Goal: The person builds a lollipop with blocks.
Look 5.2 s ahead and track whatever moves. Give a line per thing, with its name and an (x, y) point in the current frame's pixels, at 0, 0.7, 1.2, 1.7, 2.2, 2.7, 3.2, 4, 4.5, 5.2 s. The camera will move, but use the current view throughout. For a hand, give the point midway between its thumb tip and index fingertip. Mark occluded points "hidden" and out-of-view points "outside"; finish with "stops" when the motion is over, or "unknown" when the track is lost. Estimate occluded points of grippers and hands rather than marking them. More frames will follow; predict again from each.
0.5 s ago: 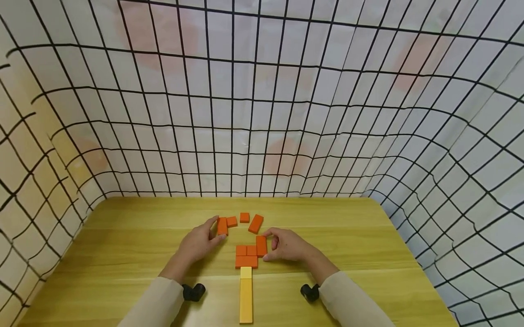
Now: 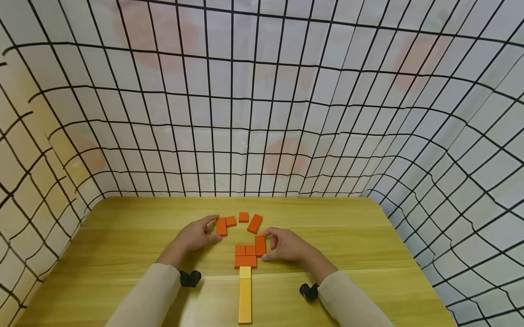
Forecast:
orange rectangular block: (221, 226) (222, 231) (226, 239) (228, 243) stops
left hand: (225, 225) (225, 230) (228, 240) (231, 244) stops

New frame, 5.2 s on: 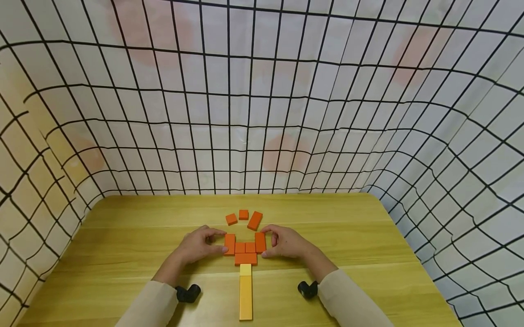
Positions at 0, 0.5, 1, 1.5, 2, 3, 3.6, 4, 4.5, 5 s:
small orange square block: (243, 214) (243, 214) (243, 214) (243, 214) (243, 214) (244, 216) (243, 219) (243, 227) (245, 232) (246, 233)
left hand: (231, 241) (231, 241) (231, 239) (230, 226) (239, 215) (246, 218) (245, 220) (245, 226) (246, 230) (247, 231)

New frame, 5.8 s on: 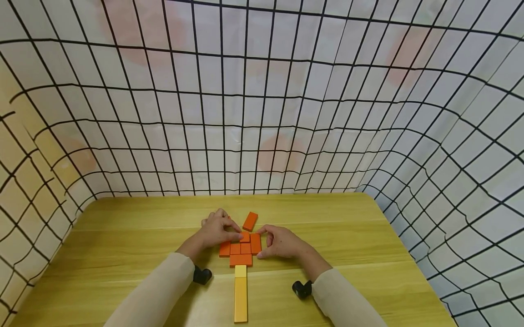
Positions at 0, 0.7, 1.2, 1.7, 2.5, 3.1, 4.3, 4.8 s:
small orange square block: hidden hidden hidden (227, 221) (232, 223) (234, 229) stops
left hand: (246, 235) (247, 236) (247, 235) (231, 213) (232, 220) (235, 225) (236, 228) (234, 229)

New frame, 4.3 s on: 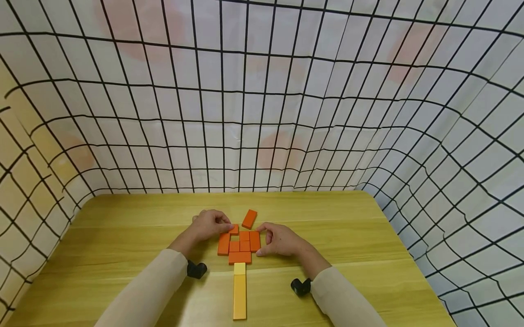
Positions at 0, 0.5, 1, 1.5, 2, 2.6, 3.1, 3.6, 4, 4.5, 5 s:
left hand: (235, 225) (234, 227) (228, 235) (231, 231) (237, 228) (238, 229) (238, 233) (238, 231) (227, 236) stops

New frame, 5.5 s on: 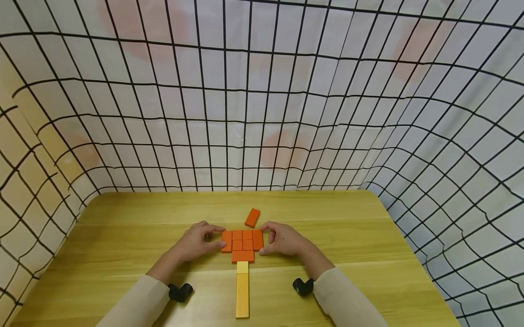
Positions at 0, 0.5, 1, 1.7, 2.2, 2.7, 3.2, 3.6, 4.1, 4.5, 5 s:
orange rectangular block: (253, 217) (253, 217) (253, 217) (253, 217) (253, 217) (253, 217) (253, 217) (249, 216) (252, 220) (246, 217) (242, 221)
left hand: (230, 237) (230, 236) (230, 235) (230, 235) (232, 232) (249, 220) (255, 220) (249, 220) (251, 221) (245, 216) (241, 218)

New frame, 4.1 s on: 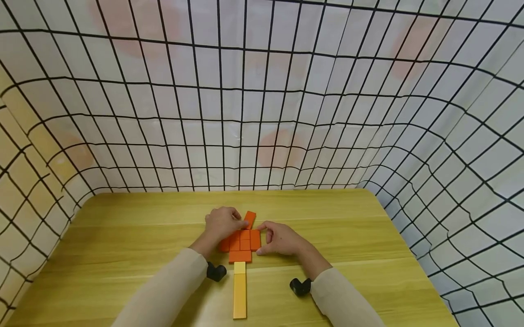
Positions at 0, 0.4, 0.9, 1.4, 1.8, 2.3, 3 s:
orange rectangular block: (249, 220) (243, 217) (239, 221) (239, 225) stops
left hand: (248, 221) (242, 216) (238, 218) stops

